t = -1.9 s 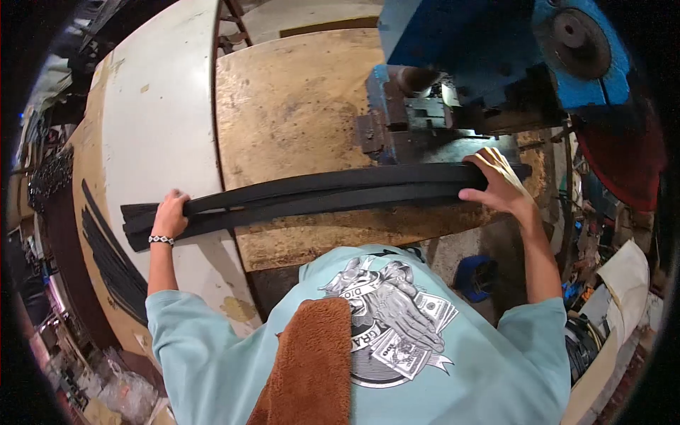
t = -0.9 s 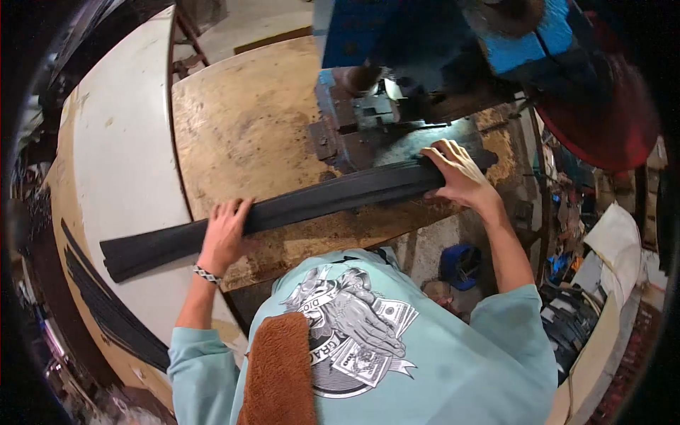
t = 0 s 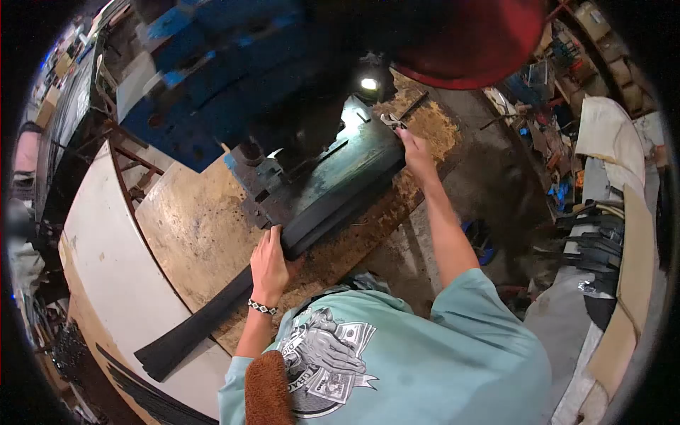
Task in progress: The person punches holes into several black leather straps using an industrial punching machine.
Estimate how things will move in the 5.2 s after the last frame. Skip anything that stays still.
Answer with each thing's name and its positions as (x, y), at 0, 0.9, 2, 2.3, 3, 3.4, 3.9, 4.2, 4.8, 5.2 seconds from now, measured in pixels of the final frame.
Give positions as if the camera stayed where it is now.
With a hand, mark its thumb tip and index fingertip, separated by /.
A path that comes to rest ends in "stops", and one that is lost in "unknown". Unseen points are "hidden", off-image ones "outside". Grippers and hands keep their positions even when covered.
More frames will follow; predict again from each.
stack of black leather straps: (278, 253) (280, 250) (203, 323) (198, 321) (192, 324) (201, 314) (200, 315) (201, 314) (211, 305) (210, 308)
left hand: (299, 255)/(279, 226) (295, 249)/(276, 223) (186, 354)/(168, 330) (178, 349)/(171, 332) (177, 358)/(162, 341) (178, 344)/(171, 331) (186, 352)/(177, 334) (188, 351)/(178, 334) (194, 344)/(175, 325) (196, 340)/(183, 321)
right hand: (400, 130)/(394, 132) (381, 188)/(361, 164) (367, 200)/(343, 170) (375, 193)/(350, 168) (373, 194)/(339, 171) (345, 204)/(335, 176) (365, 189)/(341, 170) (373, 197)/(353, 180) (370, 195)/(348, 179) (356, 212)/(321, 184)

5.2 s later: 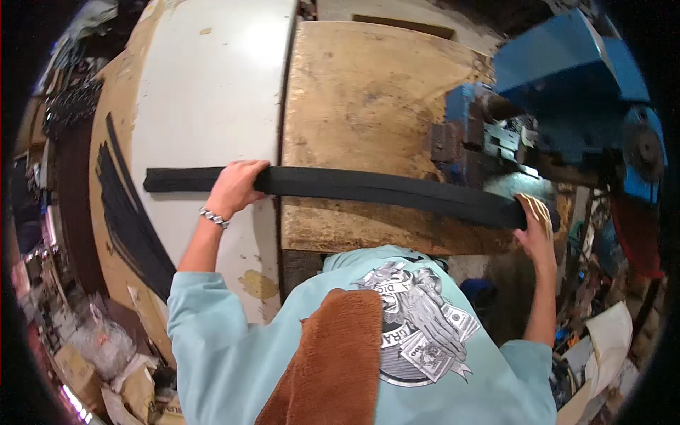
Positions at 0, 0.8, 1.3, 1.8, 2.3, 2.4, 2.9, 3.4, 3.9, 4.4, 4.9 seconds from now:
stack of black leather straps: (338, 185) (312, 193) (334, 199) (371, 172) (376, 170) (373, 172) (362, 174) (357, 174) (366, 173) stops
stack of black leather straps: hidden hidden hidden hidden hidden hidden hidden hidden hidden (460, 216) (467, 247)
left hand: (262, 195)/(268, 165) (190, 196)/(194, 168) (233, 201)/(239, 163) (423, 213)/(438, 183) (457, 210)/(474, 186) (460, 214)/(476, 188) (454, 212)/(471, 181) (453, 211)/(469, 180) (451, 228)/(442, 228) (415, 204)/(418, 197) (428, 232)/(432, 229)
right hand: (517, 232)/(521, 193) (522, 225)/(520, 193) (521, 231)/(522, 193) (518, 227)/(525, 192) (532, 229)/(543, 203) (533, 228)/(542, 203) (535, 230)/(547, 207) (536, 229)/(545, 205) (562, 232)/(570, 222) (553, 223)/(546, 218) (554, 236)/(548, 229)

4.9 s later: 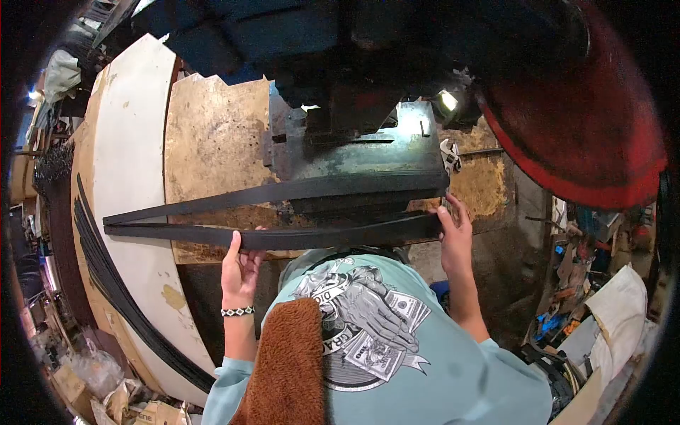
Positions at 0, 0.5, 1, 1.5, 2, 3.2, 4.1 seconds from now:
stack of black leather straps: (268, 193) (268, 193) (268, 193) (268, 193) (268, 193) (254, 194) (249, 193)
stack of black leather straps: (268, 240) (262, 236) (235, 236) (216, 238) (231, 236) (254, 238) (254, 238)
left hand: (234, 231)/(249, 229) (257, 229)/(267, 236) (265, 224)/(263, 236) (300, 228)/(291, 205) (290, 227)/(294, 220) (280, 201)/(271, 178) (294, 202)/(284, 174)
right hand: (443, 208)/(442, 202) (427, 224)/(431, 219) (392, 247)/(401, 220) (391, 244)/(396, 223) (389, 249)/(395, 226) (426, 207)/(429, 176) (415, 189)/(414, 162)

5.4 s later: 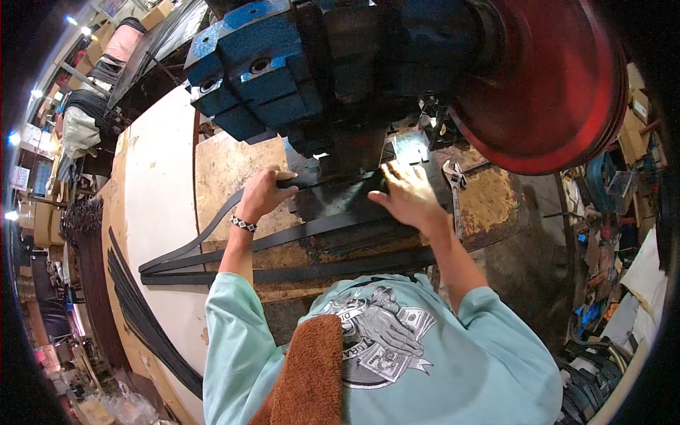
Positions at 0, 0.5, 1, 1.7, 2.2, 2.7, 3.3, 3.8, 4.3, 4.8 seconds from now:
single black leather strap: (259, 188) (266, 186) (268, 182) (267, 180) (273, 185) (279, 181) stops
left hand: (293, 190)/(293, 174) (294, 190)/(293, 174) (296, 186)/(295, 170) (294, 188)/(297, 174) (306, 186)/(307, 170) (307, 186)/(307, 176) (307, 188)/(309, 175) stops
right hand: (373, 194)/(391, 163) (357, 193)/(380, 167) (384, 180)/(408, 158) (322, 206)/(342, 175) (357, 187)/(379, 168) (371, 183)/(391, 159) (319, 203)/(340, 175) (386, 177)/(405, 154) (433, 184)/(439, 178) (460, 146)/(448, 165)

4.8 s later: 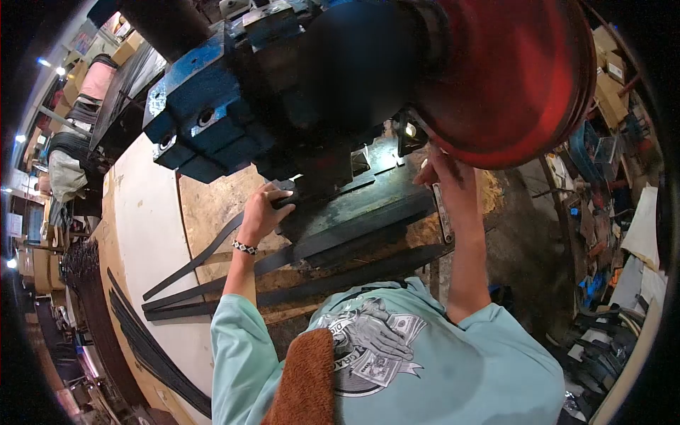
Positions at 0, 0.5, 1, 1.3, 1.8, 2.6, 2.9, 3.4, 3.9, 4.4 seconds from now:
single black leather strap: (261, 207) (258, 209) (256, 212) (255, 224) (255, 224) (259, 219) (259, 219) (245, 232) (194, 244) (163, 289)
left hand: (291, 207)/(289, 193) (290, 206)/(288, 191) (288, 207)/(287, 191) (282, 204)/(276, 185) (285, 213)/(273, 193) (282, 220)/(270, 201) (280, 220)/(270, 201) (263, 223)/(263, 206) (196, 250)/(196, 233) (172, 286)/(162, 280)
right hand: (429, 148)/(420, 168) (439, 154)/(429, 185) (402, 185)/(408, 177) (384, 193)/(388, 169) (378, 186)/(387, 160) (369, 187)/(379, 163) (368, 185)/(379, 160) (390, 185)/(400, 166) (391, 218)/(388, 195) (377, 213)/(372, 195)

